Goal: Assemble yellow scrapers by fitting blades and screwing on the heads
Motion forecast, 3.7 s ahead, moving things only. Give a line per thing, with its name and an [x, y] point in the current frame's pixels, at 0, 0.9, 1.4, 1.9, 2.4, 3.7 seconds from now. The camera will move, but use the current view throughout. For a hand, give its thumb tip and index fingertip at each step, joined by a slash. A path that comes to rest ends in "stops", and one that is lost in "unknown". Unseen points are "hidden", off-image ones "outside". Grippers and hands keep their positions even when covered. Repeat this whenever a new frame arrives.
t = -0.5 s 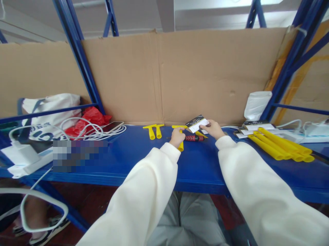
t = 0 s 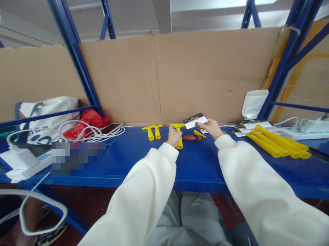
yellow scraper: [178, 135] [178, 134] [174, 130] [169, 128] [175, 130] [198, 136]
black and white packaging card: [195, 121] [197, 114] [196, 114] [193, 120] [184, 126] [188, 119]
left hand: [182, 134]/[176, 125] [179, 131]/[175, 125] [173, 128]/[170, 123] [167, 125]/[161, 122] [172, 124]/[168, 123] [178, 117]/[185, 119]
right hand: [196, 123]/[201, 123] [204, 118]/[203, 118] [203, 116]/[201, 118] [201, 116]/[201, 120] [192, 122]/[192, 126] [195, 120]/[196, 123]

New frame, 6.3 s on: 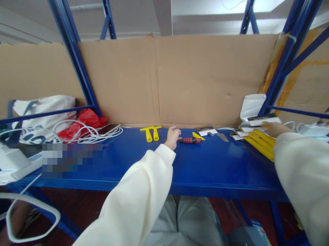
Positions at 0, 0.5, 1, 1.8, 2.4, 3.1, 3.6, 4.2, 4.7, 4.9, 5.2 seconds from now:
yellow scraper: [156, 133] [156, 133] [156, 133] [155, 133] [171, 127] [194, 132] [187, 133] [174, 138] stops
left hand: [179, 131]/[177, 126] [180, 132]/[178, 127] [183, 135]/[185, 132] [161, 134]/[159, 130] [172, 133]/[174, 126] [189, 138]/[196, 131] [184, 138]/[185, 129] [182, 135]/[182, 132] [184, 138]/[183, 134] stops

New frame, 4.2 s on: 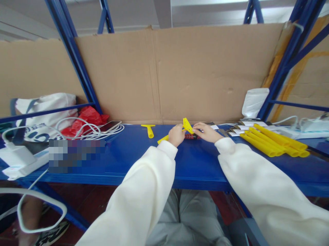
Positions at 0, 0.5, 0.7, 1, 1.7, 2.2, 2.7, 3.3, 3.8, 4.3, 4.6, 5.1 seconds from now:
metal scraper blade: [223, 132] [223, 132] [223, 132] [223, 132] [221, 133] [211, 122] [207, 120] [193, 127] [193, 127] [193, 126] [194, 127] [195, 129]
black and white packaging card: [207, 127] [207, 127] [207, 127] [207, 127] [207, 127] [202, 121] [197, 128] hidden hidden hidden hidden hidden
left hand: [184, 131]/[184, 127] [185, 133]/[184, 130] [186, 133]/[185, 130] [186, 133]/[185, 130] [186, 133]/[185, 130] [185, 134]/[185, 131] [185, 134]/[185, 130] [187, 133]/[186, 129] [188, 133]/[187, 129] [188, 133]/[192, 126] [188, 133]/[194, 128] [189, 134]/[195, 130]
right hand: [193, 129]/[191, 131] [219, 129]/[228, 132] [219, 129]/[226, 132] unknown

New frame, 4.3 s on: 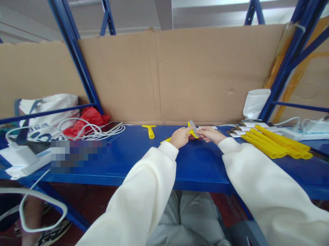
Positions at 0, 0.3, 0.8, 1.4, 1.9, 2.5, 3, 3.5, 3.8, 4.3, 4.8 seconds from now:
yellow scraper: [179, 136] [180, 136] [181, 136] [185, 138] [174, 135] [173, 134] [177, 136] [178, 137] stops
metal scraper blade: [194, 128] [195, 128] [196, 130] [203, 135] [187, 128] [186, 127] [191, 130] [193, 131] [193, 131] [194, 132] hidden
yellow scraper head plate: [199, 133] [199, 133] [199, 133] [199, 133] [199, 133] [199, 133] [199, 133] [204, 127] [210, 123] [196, 127] [194, 131]
left hand: [188, 134]/[193, 127] [188, 134]/[194, 129] [190, 136]/[195, 131] [196, 137]/[202, 132] [182, 132]/[185, 126] [181, 132]/[185, 125] [185, 134]/[189, 128] [187, 135]/[191, 129] [187, 135]/[190, 128] [188, 136]/[189, 127] [190, 136]/[191, 129]
right hand: [194, 131]/[199, 134] [192, 132]/[200, 133] [193, 134]/[201, 134] [196, 128]/[202, 131] [202, 126]/[203, 129] [196, 127]/[191, 128] [201, 134]/[203, 137] [206, 126]/[205, 127] [209, 119]/[208, 120] [193, 126]/[196, 127] [192, 128]/[194, 130]

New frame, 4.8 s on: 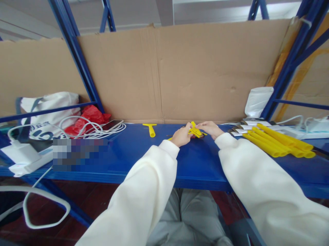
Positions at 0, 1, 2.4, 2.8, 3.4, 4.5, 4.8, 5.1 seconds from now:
left hand: [191, 134]/[192, 128] [190, 133]/[194, 129] [193, 135]/[195, 136] [194, 135]/[195, 137] [194, 136]/[199, 134] [195, 135]/[201, 133] [193, 133]/[199, 130] [192, 134]/[198, 129]
right hand: [193, 127]/[195, 128] [212, 127]/[213, 128] [217, 130]/[216, 130] unknown

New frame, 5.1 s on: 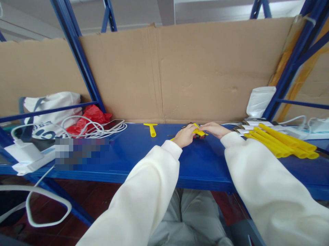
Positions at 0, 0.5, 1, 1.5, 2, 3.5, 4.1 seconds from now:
yellow scraper head plate: [199, 130] [198, 129] [196, 129] [196, 129] [195, 125] [185, 125] [180, 125]
red and black screwdriver: [196, 137] [196, 137] [196, 137] [196, 137] [196, 137] [194, 135] [204, 124]
left hand: [193, 134]/[199, 129] [192, 133]/[198, 127] [189, 133]/[196, 126] [190, 134]/[197, 127] [194, 131]/[198, 124] [186, 130]/[187, 125] [183, 129]/[182, 124]
right hand: [197, 130]/[197, 131] [196, 129]/[196, 130] [219, 128]/[216, 125] [221, 130]/[218, 130] [222, 133]/[219, 133] [197, 138]/[198, 135] [209, 112]/[213, 118]

